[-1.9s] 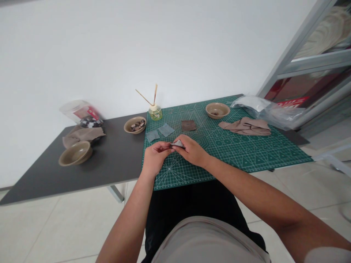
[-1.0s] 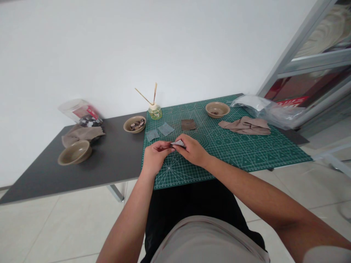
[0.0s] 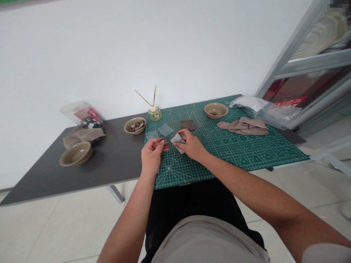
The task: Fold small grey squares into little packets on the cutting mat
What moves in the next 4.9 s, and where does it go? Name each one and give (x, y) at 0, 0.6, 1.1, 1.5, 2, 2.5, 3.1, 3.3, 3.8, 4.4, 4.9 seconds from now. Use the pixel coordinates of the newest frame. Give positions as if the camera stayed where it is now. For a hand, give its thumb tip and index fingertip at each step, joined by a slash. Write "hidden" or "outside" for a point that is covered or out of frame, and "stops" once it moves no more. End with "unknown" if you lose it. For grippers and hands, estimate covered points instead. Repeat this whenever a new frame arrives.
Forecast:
small grey square sheet: (177, 142) (174, 148) (173, 148) (173, 149) (174, 148) (177, 151) (177, 152) (177, 152) (176, 149) stops
small dark brown piece: (165, 142) (168, 143) (175, 144) (174, 144) (174, 144) (174, 145) (175, 146) (175, 146) (177, 146) (177, 147) (175, 148)
left hand: (165, 140)/(163, 140) (170, 144)/(167, 144) (166, 143)/(167, 143) (174, 154)/(174, 147) (178, 158)/(174, 149) (177, 157)/(173, 149) stops
right hand: (174, 143)/(176, 135) (173, 149)/(170, 139) (174, 149)/(173, 143) (175, 149)/(175, 146) (175, 153)/(177, 136) (177, 144)/(174, 138) (176, 147)/(175, 142) (176, 146)/(175, 142) (179, 148)/(174, 145) (178, 149)/(175, 146) (177, 151)/(174, 148)

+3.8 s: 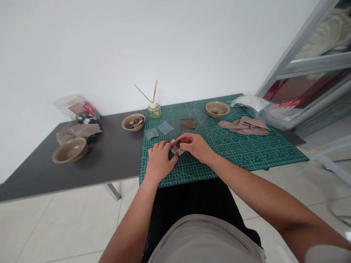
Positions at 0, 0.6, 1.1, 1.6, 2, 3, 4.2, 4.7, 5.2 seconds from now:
right hand: (180, 147)/(175, 143) (179, 148)/(176, 144) (177, 149)/(175, 146) (174, 152)/(171, 150) (174, 150)/(172, 149) (180, 142)/(176, 142) (175, 149)/(175, 149) (177, 151)/(178, 152) (175, 151)/(177, 153)

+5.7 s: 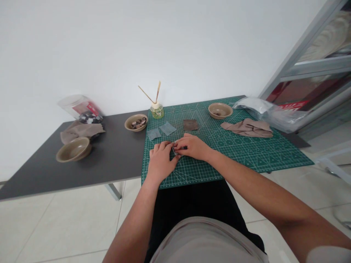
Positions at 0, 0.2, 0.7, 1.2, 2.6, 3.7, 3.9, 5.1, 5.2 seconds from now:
right hand: (175, 153)/(177, 154) (178, 153)/(180, 154) (180, 153)/(182, 152) (181, 151)/(183, 150) (177, 148)/(177, 149) (175, 151)/(175, 151) (179, 153)/(179, 153) (181, 148)/(182, 149) (179, 146)/(180, 147)

